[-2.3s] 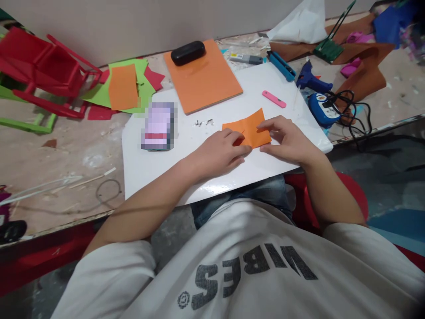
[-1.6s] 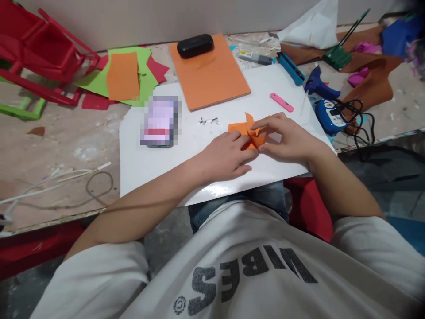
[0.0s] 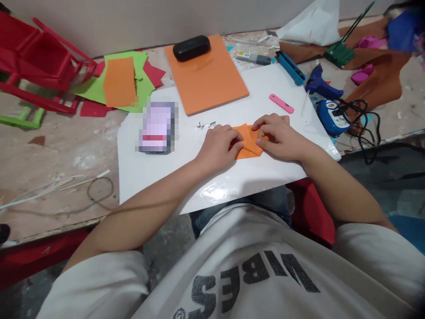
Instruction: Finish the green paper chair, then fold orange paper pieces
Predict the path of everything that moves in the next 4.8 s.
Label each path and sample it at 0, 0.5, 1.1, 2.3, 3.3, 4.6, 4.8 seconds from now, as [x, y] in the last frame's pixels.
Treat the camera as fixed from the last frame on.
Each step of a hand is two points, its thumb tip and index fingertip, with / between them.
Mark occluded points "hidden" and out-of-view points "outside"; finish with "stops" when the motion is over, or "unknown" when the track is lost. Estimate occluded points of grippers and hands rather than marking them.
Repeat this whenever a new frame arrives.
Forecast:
folded orange paper piece: [248, 142] [248, 143] [249, 143] [245, 143] [249, 140] [252, 148] [251, 150]
left hand: [238, 142]/[239, 145] [240, 142]/[239, 145] [240, 144]/[238, 145] [234, 138]/[232, 143] [249, 165]/[247, 148] [244, 147]/[242, 143] [246, 155]/[243, 145]
right hand: [256, 141]/[265, 144] [255, 140]/[243, 136] [255, 140]/[242, 136] [252, 151]/[250, 135] [239, 124]/[254, 122] [258, 145]/[266, 145] [257, 156]/[263, 151]

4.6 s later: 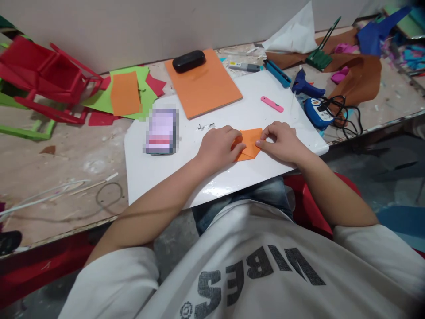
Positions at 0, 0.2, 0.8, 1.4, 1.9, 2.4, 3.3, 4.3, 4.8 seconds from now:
folded orange paper piece: [249, 144] [248, 146] [247, 150] [253, 144] [254, 153] [255, 146] stops
left hand: [241, 144]/[239, 141] [244, 151]/[240, 142] [242, 154]/[240, 136] [244, 147]/[244, 130] [242, 162]/[247, 157] [248, 158]/[255, 158] [252, 163]/[258, 162] [243, 155]/[245, 149] [244, 152]/[243, 154]
right hand: [254, 142]/[261, 142] [254, 151]/[259, 147] [263, 150]/[266, 152] [269, 148]/[267, 138] [266, 160]/[258, 153] [266, 155]/[264, 157] [267, 158]/[268, 159] [262, 156]/[272, 153] [265, 156]/[270, 153]

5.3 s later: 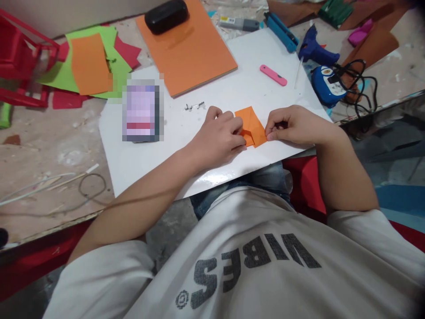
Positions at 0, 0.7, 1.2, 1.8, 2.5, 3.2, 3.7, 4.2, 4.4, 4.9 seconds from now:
folded orange paper piece: [251, 128] [250, 127] [250, 128] [250, 127] [250, 127] [248, 129] [244, 128] [245, 127] [245, 129] [242, 117]
left hand: [244, 141]/[237, 148] [250, 169]/[253, 146] [243, 164]/[230, 158] [234, 145]/[233, 148] [238, 144]/[236, 148] [233, 146]/[238, 137] [235, 147]/[235, 133] [233, 144]/[244, 129] [233, 144]/[241, 131] [240, 141]/[248, 123]
right hand: [262, 140]/[269, 137] [261, 141]/[269, 137] [262, 141]/[268, 138] [262, 141]/[268, 136] [262, 141]/[269, 137] [264, 139]/[268, 138] [267, 138]/[246, 139] [267, 146]/[243, 137] [262, 149]/[245, 135] [255, 123]/[248, 123]

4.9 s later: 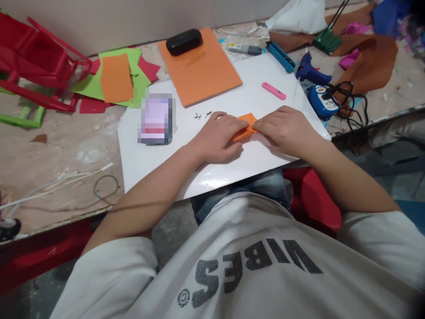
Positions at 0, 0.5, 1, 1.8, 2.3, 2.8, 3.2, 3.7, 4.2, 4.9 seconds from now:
folded orange paper piece: [245, 127] [218, 100] [224, 111] [227, 106] [224, 110] [220, 104] [219, 97] [208, 96] [212, 87] [212, 86]
left hand: [242, 148]/[250, 132] [209, 77]/[215, 82] [223, 93]/[220, 96] [230, 115]/[220, 116] [231, 105]/[216, 108] [225, 102]/[206, 101] [218, 99]/[201, 90] [200, 93]/[175, 74] [211, 96]/[189, 78] [214, 94]/[192, 90]
right hand: [256, 132]/[250, 132] [215, 77]/[212, 87] [220, 84]/[211, 85] [221, 75]/[221, 86] [215, 82]/[218, 90] [216, 83]/[224, 74] [225, 68]/[231, 64] [217, 101]/[219, 74] [215, 87]/[226, 69] [217, 90]/[227, 78]

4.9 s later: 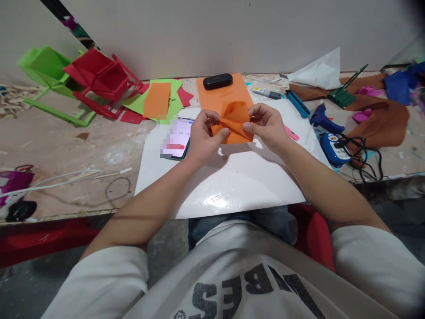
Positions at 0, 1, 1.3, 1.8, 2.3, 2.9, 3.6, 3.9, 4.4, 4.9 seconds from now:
folded orange paper piece: [234, 122] [234, 130] [235, 127] [234, 131] [236, 130] [235, 123] [234, 121] [235, 125] [237, 125] [237, 135]
left hand: [234, 129]/[216, 121] [228, 127]/[218, 128] [229, 121]/[217, 126] [232, 129]/[225, 129] [223, 120]/[224, 125] [234, 130]/[225, 123] [234, 127]/[218, 105] [237, 128]/[229, 129] [234, 130]/[233, 129] [239, 137]/[231, 143]
right hand: [238, 128]/[249, 117] [232, 134]/[244, 129] [234, 129]/[252, 123] [234, 133]/[246, 126] [244, 125]/[248, 128] [246, 126]/[245, 131] [234, 123]/[242, 121] [233, 125]/[245, 126] [237, 122]/[247, 127] [236, 135]/[239, 134]

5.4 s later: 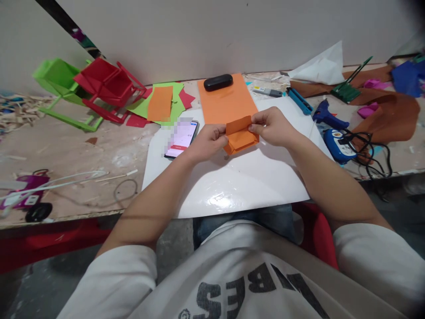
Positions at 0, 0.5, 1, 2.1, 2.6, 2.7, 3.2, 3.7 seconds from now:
folded orange paper piece: [240, 135] [237, 132] [241, 131] [234, 130] [235, 130] [236, 130] [230, 118] [236, 126]
left hand: [229, 141]/[239, 136] [244, 132]/[237, 142] [230, 130]/[225, 141] [231, 130]/[230, 132] [232, 130]/[229, 132] [234, 129]/[227, 128] [246, 136]/[236, 121] [241, 127]/[232, 133]
right hand: [243, 129]/[248, 130] [236, 134]/[239, 134] [245, 130]/[248, 124] [239, 133]/[251, 133] [239, 131]/[244, 130] [233, 135]/[241, 132] [239, 122]/[232, 129] [235, 126]/[244, 124]

